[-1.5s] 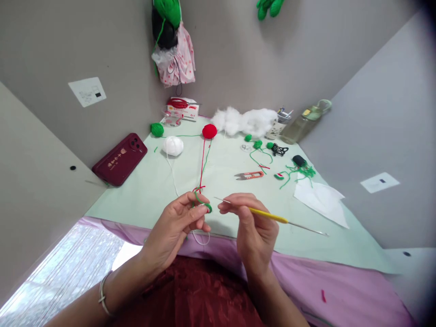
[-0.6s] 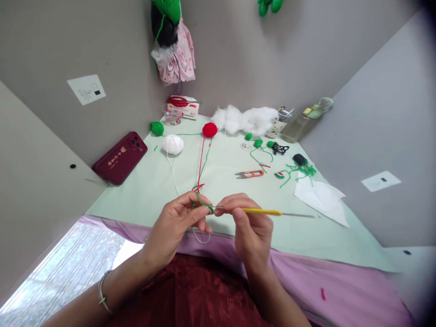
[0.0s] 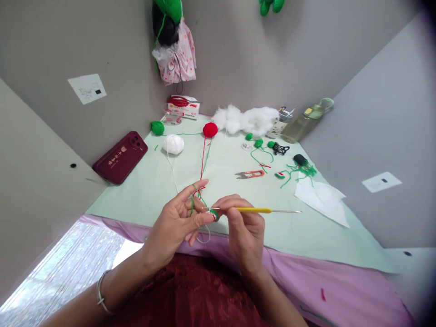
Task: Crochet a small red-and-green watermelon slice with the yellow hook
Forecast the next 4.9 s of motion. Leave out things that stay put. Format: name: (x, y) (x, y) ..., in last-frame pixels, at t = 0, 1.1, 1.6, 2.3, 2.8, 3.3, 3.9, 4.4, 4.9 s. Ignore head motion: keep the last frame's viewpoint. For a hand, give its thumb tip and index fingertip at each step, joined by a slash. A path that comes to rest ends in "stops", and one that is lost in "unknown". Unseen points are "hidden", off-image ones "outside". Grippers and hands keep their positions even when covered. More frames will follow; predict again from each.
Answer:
yellow crochet hook: (253, 210) (263, 232) (256, 237) (260, 199) (257, 231) (244, 245) (266, 204) (263, 221) (253, 198)
crocheted watermelon slice in progress: (213, 215) (209, 211) (212, 214) (212, 210) (210, 209) (208, 207) (208, 211) (210, 208) (215, 210)
left hand: (218, 214)/(207, 182) (210, 210)/(204, 210) (219, 212)/(208, 180) (215, 204)/(205, 175) (213, 201)/(196, 173) (209, 200)/(194, 176) (214, 204)/(210, 185) (216, 203)/(217, 191) (220, 206)/(217, 188)
right hand: (228, 208)/(218, 210) (227, 220)/(216, 217) (224, 215)/(213, 212) (240, 199)/(228, 205) (226, 215)/(212, 214) (222, 219)/(209, 211) (240, 204)/(226, 209) (230, 209)/(220, 204) (237, 197)/(224, 202)

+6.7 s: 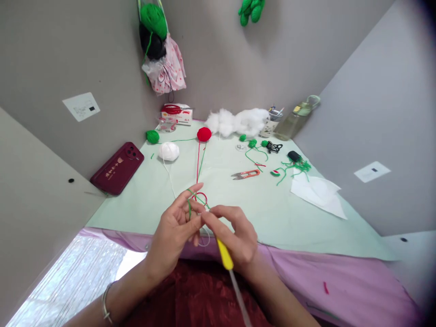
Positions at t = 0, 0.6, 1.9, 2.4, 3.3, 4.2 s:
yellow crochet hook: (225, 255) (228, 243) (248, 210) (250, 206) (249, 208) (246, 203)
left hand: (210, 209)/(204, 186) (211, 205)/(212, 191) (211, 207)/(211, 189) (210, 205)/(211, 193) stops
right hand: (214, 224)/(201, 219) (216, 216)/(206, 210) (228, 205)/(215, 208) (227, 203)/(216, 205) (226, 206)/(217, 208) (228, 202)/(220, 206)

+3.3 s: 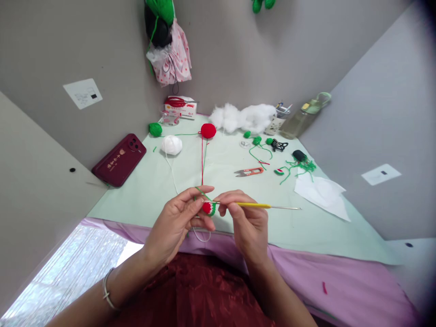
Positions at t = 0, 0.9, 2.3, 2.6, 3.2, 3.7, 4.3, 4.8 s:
yellow crochet hook: (253, 205) (251, 200) (261, 202) (245, 229) (255, 198) (258, 237) (232, 270) (243, 243)
crocheted watermelon slice in progress: (208, 208) (212, 208) (210, 206) (211, 205) (217, 207) (213, 206) (215, 217) (209, 205)
left hand: (211, 197)/(214, 191) (212, 204)/(215, 190) (211, 198)/(209, 181) (216, 200)/(213, 183) (218, 203)/(218, 190) (212, 203)/(210, 187) (218, 214)/(209, 184) (219, 203)/(215, 185)
right hand: (229, 202)/(220, 204) (232, 198)/(224, 201) (239, 201)/(228, 205) (220, 212)/(211, 204) (234, 197)/(223, 199) (227, 219)/(213, 212) (217, 233)/(204, 230) (223, 217)/(213, 207)

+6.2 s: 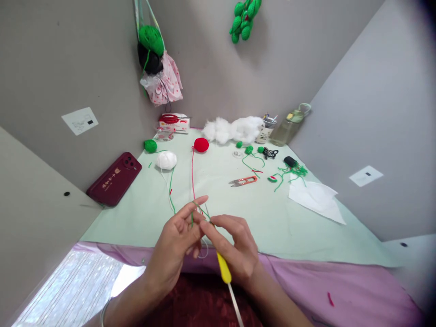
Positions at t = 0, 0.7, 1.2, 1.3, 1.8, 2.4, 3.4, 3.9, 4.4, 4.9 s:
yellow crochet hook: (224, 268) (257, 224) (246, 209) (248, 206) (248, 255) (239, 261) (244, 209) (252, 221) (220, 267) (255, 223)
crocheted watermelon slice in progress: (206, 221) (202, 217) (210, 222) (209, 223) (202, 220) (202, 228) (206, 220) (202, 220) (202, 221) (194, 217)
left hand: (211, 220)/(206, 198) (207, 215)/(209, 203) (209, 216)/(211, 205) (209, 216)/(210, 204) (203, 220)/(206, 208) (206, 218)/(206, 200) (207, 215)/(206, 201) (201, 217)/(203, 204) (205, 215)/(204, 197) (198, 211)/(198, 199)
right hand: (216, 235)/(201, 226) (227, 220)/(217, 216) (228, 210)/(217, 212) (232, 208)/(220, 214) (221, 236)/(207, 229) (214, 236)/(201, 229) (227, 208)/(217, 210) (228, 218)/(214, 219) (209, 236)/(196, 231) (230, 219)/(221, 218)

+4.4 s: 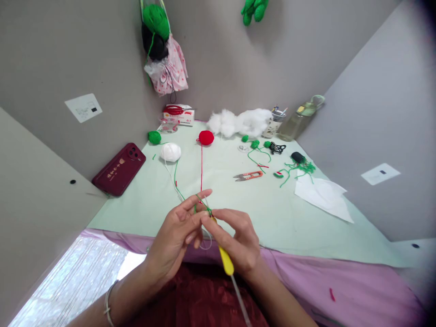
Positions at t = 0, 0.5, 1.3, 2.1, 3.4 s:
yellow crochet hook: (226, 259) (264, 218) (253, 201) (260, 222) (264, 207)
crocheted watermelon slice in progress: (208, 213) (200, 209) (209, 222) (202, 210) (207, 212)
left hand: (211, 208)/(210, 190) (204, 203)/(203, 191) (215, 220)/(219, 199) (213, 207)/(212, 191) (215, 206)/(212, 187)
right hand: (214, 229)/(202, 222) (237, 212)/(228, 211) (244, 202)/(234, 209) (228, 213)/(219, 209) (234, 206)/(224, 205)

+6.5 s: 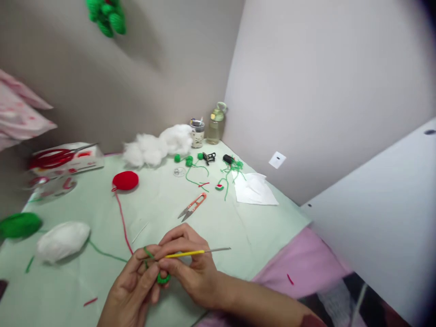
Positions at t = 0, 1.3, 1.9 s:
yellow crochet hook: (185, 253) (212, 319) hidden
crocheted watermelon slice in progress: (163, 276) outside hidden
orange thread snips: (193, 207) (193, 207) (185, 212)
right hand: (158, 266)/(151, 261) outside (194, 211)/(190, 218)

